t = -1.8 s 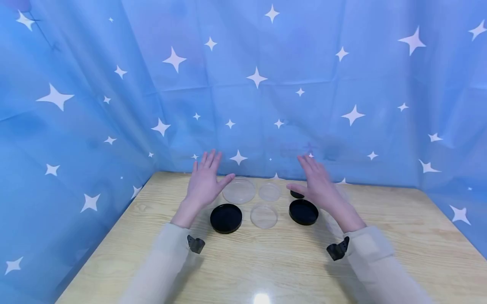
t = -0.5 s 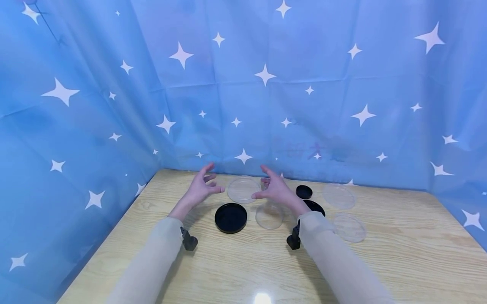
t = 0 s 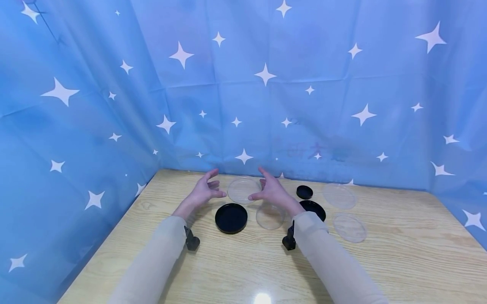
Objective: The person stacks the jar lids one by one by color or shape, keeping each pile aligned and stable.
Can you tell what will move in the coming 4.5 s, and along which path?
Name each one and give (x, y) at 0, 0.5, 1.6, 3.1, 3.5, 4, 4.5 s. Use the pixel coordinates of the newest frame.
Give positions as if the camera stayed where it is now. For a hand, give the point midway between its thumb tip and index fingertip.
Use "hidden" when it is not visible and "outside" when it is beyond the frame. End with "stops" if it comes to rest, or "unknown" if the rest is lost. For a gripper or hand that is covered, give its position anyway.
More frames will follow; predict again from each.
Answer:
left hand: (227, 181) (229, 183) (226, 187) (230, 192) (229, 190) stops
right hand: (260, 182) (256, 183) (254, 193) (253, 191) (253, 190) (253, 186) (260, 188)

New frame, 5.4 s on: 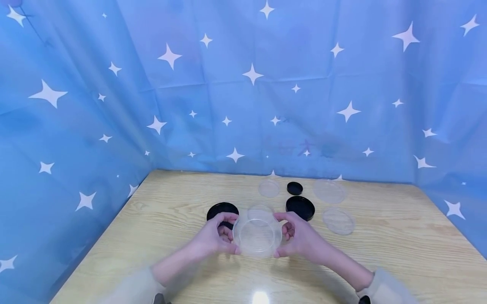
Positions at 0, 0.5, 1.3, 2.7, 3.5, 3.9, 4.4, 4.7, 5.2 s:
largest clear plastic lid: (257, 234) (261, 258) (256, 257) (272, 259) stops
left hand: (244, 234) (246, 255) (245, 255) (295, 196) (328, 179) (329, 180) (329, 184) stops
right hand: (280, 234) (283, 256) (281, 255) (326, 190) (357, 178) (360, 182) (353, 188) (348, 189) (347, 190)

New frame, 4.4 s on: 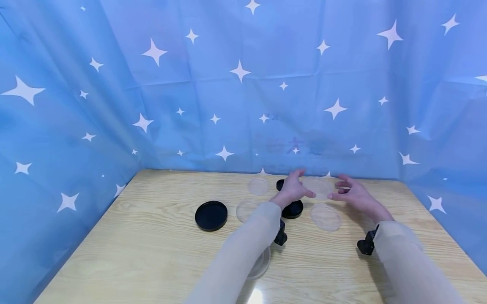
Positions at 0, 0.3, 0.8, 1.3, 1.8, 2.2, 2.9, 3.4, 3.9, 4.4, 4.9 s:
large clear plastic lid: (319, 188) (319, 188) (317, 189) (319, 189) (320, 188) (321, 184) (314, 175) (294, 183) (270, 204) (246, 232) (236, 247)
left hand: (317, 181) (315, 182) (316, 184) (316, 187) (317, 188) (318, 184) (311, 174) (288, 182) (265, 203) (241, 232) (231, 245)
right hand: (340, 185) (336, 186) (335, 187) (334, 191) (335, 190) (337, 186) (332, 177) (313, 184) (291, 205) (268, 231) (257, 242)

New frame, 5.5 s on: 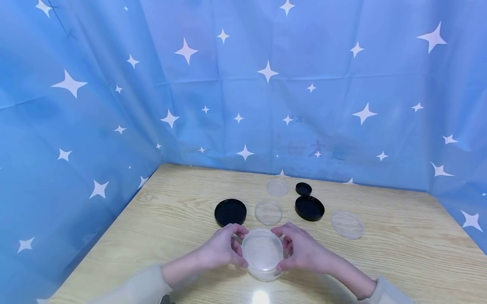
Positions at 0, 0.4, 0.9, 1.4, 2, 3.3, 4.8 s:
left hand: (253, 249) (253, 251) (253, 251) (265, 232) (323, 219) (356, 226) (350, 231)
right hand: (279, 250) (279, 252) (279, 251) (293, 239) (336, 224) (394, 223) (366, 227)

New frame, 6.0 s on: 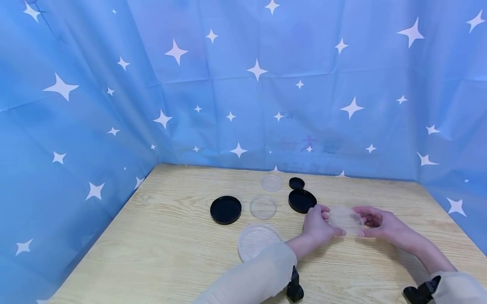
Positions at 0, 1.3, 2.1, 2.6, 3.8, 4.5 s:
medium clear plastic lid: (345, 221) (303, 208) (262, 227) (255, 241) (257, 244) (256, 245)
left hand: (345, 222) (299, 210) (258, 228) (248, 243) (249, 239) (254, 196)
right hand: (362, 220) (319, 208) (279, 224) (269, 237) (273, 237) (282, 208)

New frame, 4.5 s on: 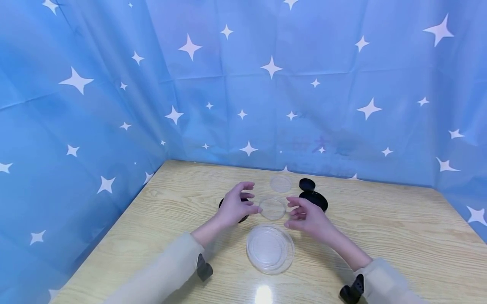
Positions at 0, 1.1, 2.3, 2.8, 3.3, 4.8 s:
small clear plastic lid: (272, 207) (272, 207) (272, 208) (273, 208) (275, 204) (271, 221)
left hand: (265, 196) (273, 200) (273, 207) (274, 205) (276, 203) (270, 222)
right hand: (293, 210) (289, 210) (288, 210) (290, 209) (292, 207) (289, 223)

